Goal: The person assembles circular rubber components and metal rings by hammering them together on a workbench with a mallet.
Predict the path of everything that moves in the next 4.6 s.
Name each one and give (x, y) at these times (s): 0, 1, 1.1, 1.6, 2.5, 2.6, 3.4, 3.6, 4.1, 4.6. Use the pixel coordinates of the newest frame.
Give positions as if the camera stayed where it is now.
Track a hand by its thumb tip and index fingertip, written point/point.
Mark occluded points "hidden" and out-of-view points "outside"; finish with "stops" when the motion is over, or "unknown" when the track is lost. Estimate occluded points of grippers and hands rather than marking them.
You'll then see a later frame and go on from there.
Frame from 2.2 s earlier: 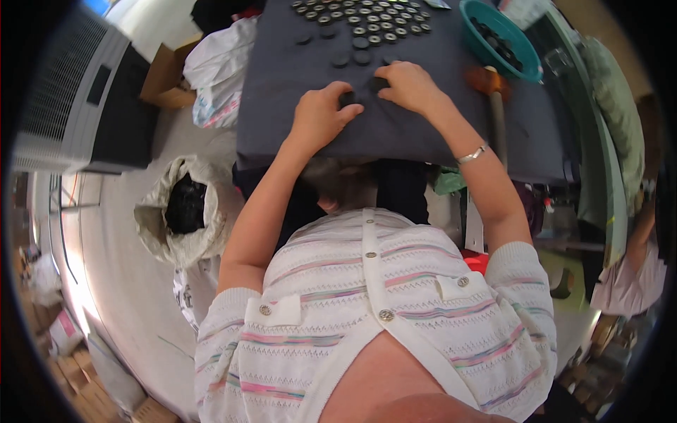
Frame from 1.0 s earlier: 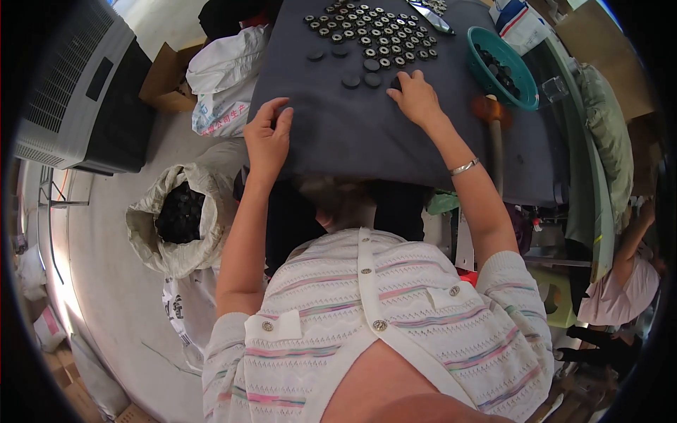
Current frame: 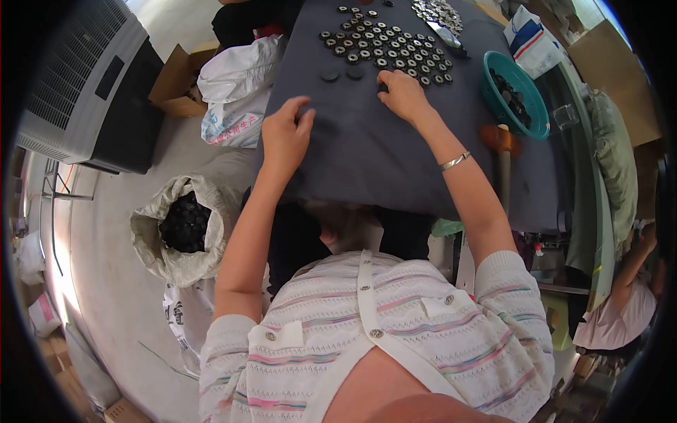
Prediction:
black capped wheel: (329, 75) (314, 80) (295, 91) (184, 241) hidden hidden hidden hidden hidden hidden
black capped wheel: (354, 73) (351, 68) (333, 76) (170, 219) hidden hidden hidden hidden hidden hidden
black round cap: hidden hidden hidden hidden (360, 155) (371, 150) (444, 143) (445, 143) (416, 115) (409, 114)
black wheel with metal ring: hidden hidden hidden hidden hidden hidden (396, 73) (400, 91) (404, 98) (404, 98)
left hand: (310, 108)/(304, 98) (320, 75)/(320, 75) (299, 89)/(305, 90) (170, 219)/(178, 221) (343, 112)/(365, 119) (356, 105)/(374, 115) (401, 93)/(413, 89) (398, 115)/(414, 112) (338, 87)/(348, 68) (355, 88)/(367, 70)
right hand: (381, 93)/(382, 82) (358, 77)/(345, 62) (341, 86)/(332, 73) (174, 215)/(174, 207) (362, 168)/(362, 145) (375, 160)/(378, 137) (438, 149)/(446, 137) (438, 148)/(447, 136) (413, 121)/(414, 107) (408, 120)/(408, 107)

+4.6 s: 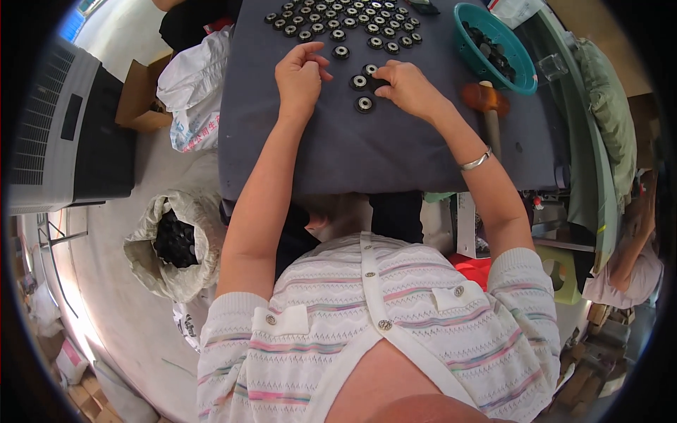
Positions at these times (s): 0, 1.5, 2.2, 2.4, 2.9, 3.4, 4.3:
black round cap: (379, 85) hidden hidden hidden (417, 86) stops
black round cap: hidden (346, 80) (371, 87) (371, 101) (366, 99) (397, 106) (401, 109)
left hand: (312, 68)/(323, 46) (306, 37)/(356, 38) (293, 37)/(327, 34) (299, 37)/(332, 40) (308, 38)/(337, 43) (356, 93)/(363, 81) (353, 77)/(353, 76)
right hand: (378, 91)/(377, 77) (352, 91)/(342, 72) (374, 97)/(372, 81) (375, 110)/(369, 93) (365, 109)/(366, 94) (405, 112)/(410, 97) (479, 67)/(484, 53)

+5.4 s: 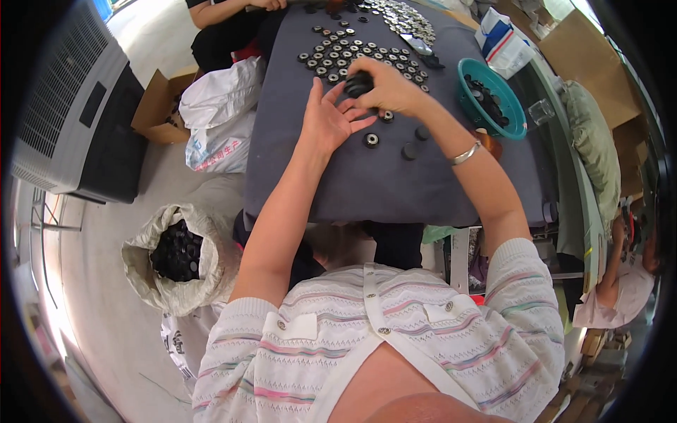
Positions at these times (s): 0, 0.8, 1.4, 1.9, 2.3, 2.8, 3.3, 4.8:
handful of black caps: (359, 84) (321, 105) (318, 103) (321, 103) (326, 104) (332, 100) (332, 109) (320, 103)
black round cap: hidden hidden (363, 160) (367, 167) (378, 138) (373, 137) (376, 157) (376, 157)
left hand: (323, 79)/(351, 86) (305, 87)/(324, 79) (303, 85)/(320, 79) (307, 85)/(325, 78) (311, 84)/(330, 79) (318, 80)/(335, 78) (320, 87)/(338, 86) (307, 85)/(325, 82)
right hand: (360, 104)/(351, 79) (341, 87)/(309, 71) (369, 160)/(357, 153) (370, 174)/(366, 155) (380, 142)/(373, 127) (375, 143)/(370, 128) (355, 128)/(354, 112) (364, 138)/(358, 123)

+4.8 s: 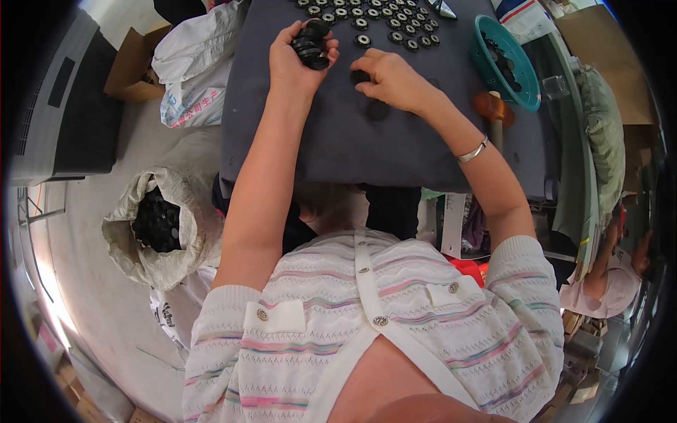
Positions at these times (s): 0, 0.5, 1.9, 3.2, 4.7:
handful of black caps: (312, 44) (316, 44) (319, 43) (332, 53) (319, 50)
black round cap: (361, 77) (393, 62) (417, 91) stops
left hand: (297, 24)/(319, 21) (300, 25)/(322, 21) (308, 24)/(328, 23) (326, 27)/(346, 32) (309, 25)/(329, 28)
right hand: (363, 86)/(356, 69) (395, 68)/(390, 53) (408, 90)/(414, 63) (373, 49)/(369, 27) (364, 44)/(361, 31)

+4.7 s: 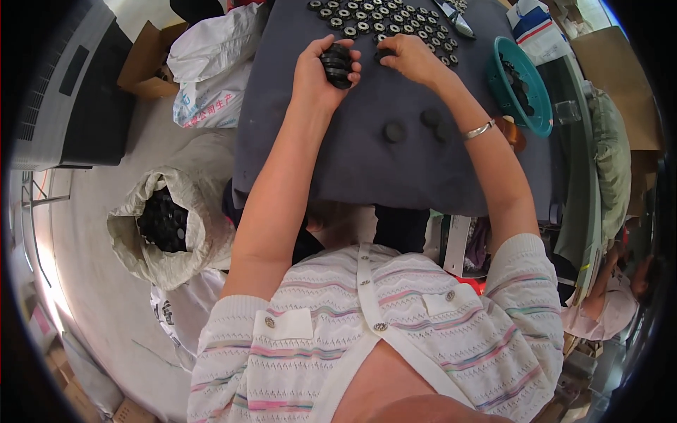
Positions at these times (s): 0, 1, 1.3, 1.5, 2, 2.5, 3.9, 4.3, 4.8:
handful of black caps: (337, 66) (352, 76) stops
black round cap: (384, 55) (384, 89) stops
black round cap: hidden (367, 59) (377, 56) (407, 60) (413, 78) (418, 54) (408, 79) stops
left hand: (328, 39)/(349, 43) (357, 45)/(367, 54) (356, 45)/(371, 56) (347, 43)/(368, 51) (347, 41)/(366, 50) (346, 41)/(367, 50) (359, 45)/(373, 57) (349, 44)/(367, 50) (352, 44)/(370, 50)
right hand: (381, 60)/(379, 47) (364, 65)/(353, 57) (379, 57)/(367, 52) (407, 62)/(400, 54) (411, 86)/(411, 74) (418, 57)/(414, 43) (404, 58)/(398, 43) (430, 71)/(429, 54) (426, 65)/(427, 57)

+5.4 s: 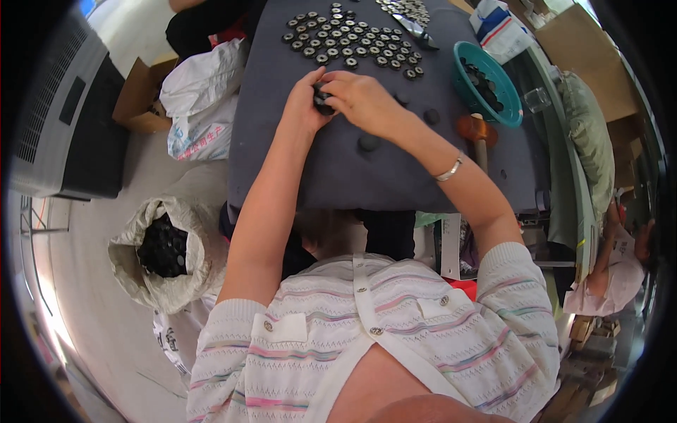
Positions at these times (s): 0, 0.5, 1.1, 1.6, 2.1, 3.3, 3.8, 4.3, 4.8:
black round cap: hidden (418, 86) (419, 72) (409, 72) (414, 91) hidden (415, 93) stops
black round cap: hidden hidden hidden hidden hidden (336, 80) (339, 79) (347, 81) (428, 79)
left hand: (320, 68)/(333, 73) (323, 70)/(339, 74) (322, 71)/(339, 74) (323, 71)/(339, 75) (317, 68)/(339, 75) (324, 64)/(343, 83) (325, 63)/(347, 83) (337, 65)/(345, 86) (329, 66)/(345, 80)
right hand: (329, 102)/(324, 89) (417, 89)/(418, 87) (416, 81)/(414, 67) (406, 78)/(406, 67) (414, 100)/(416, 86) (370, 62)/(377, 56) (418, 71)/(426, 68) (346, 90)/(338, 81) (427, 84)/(426, 72)

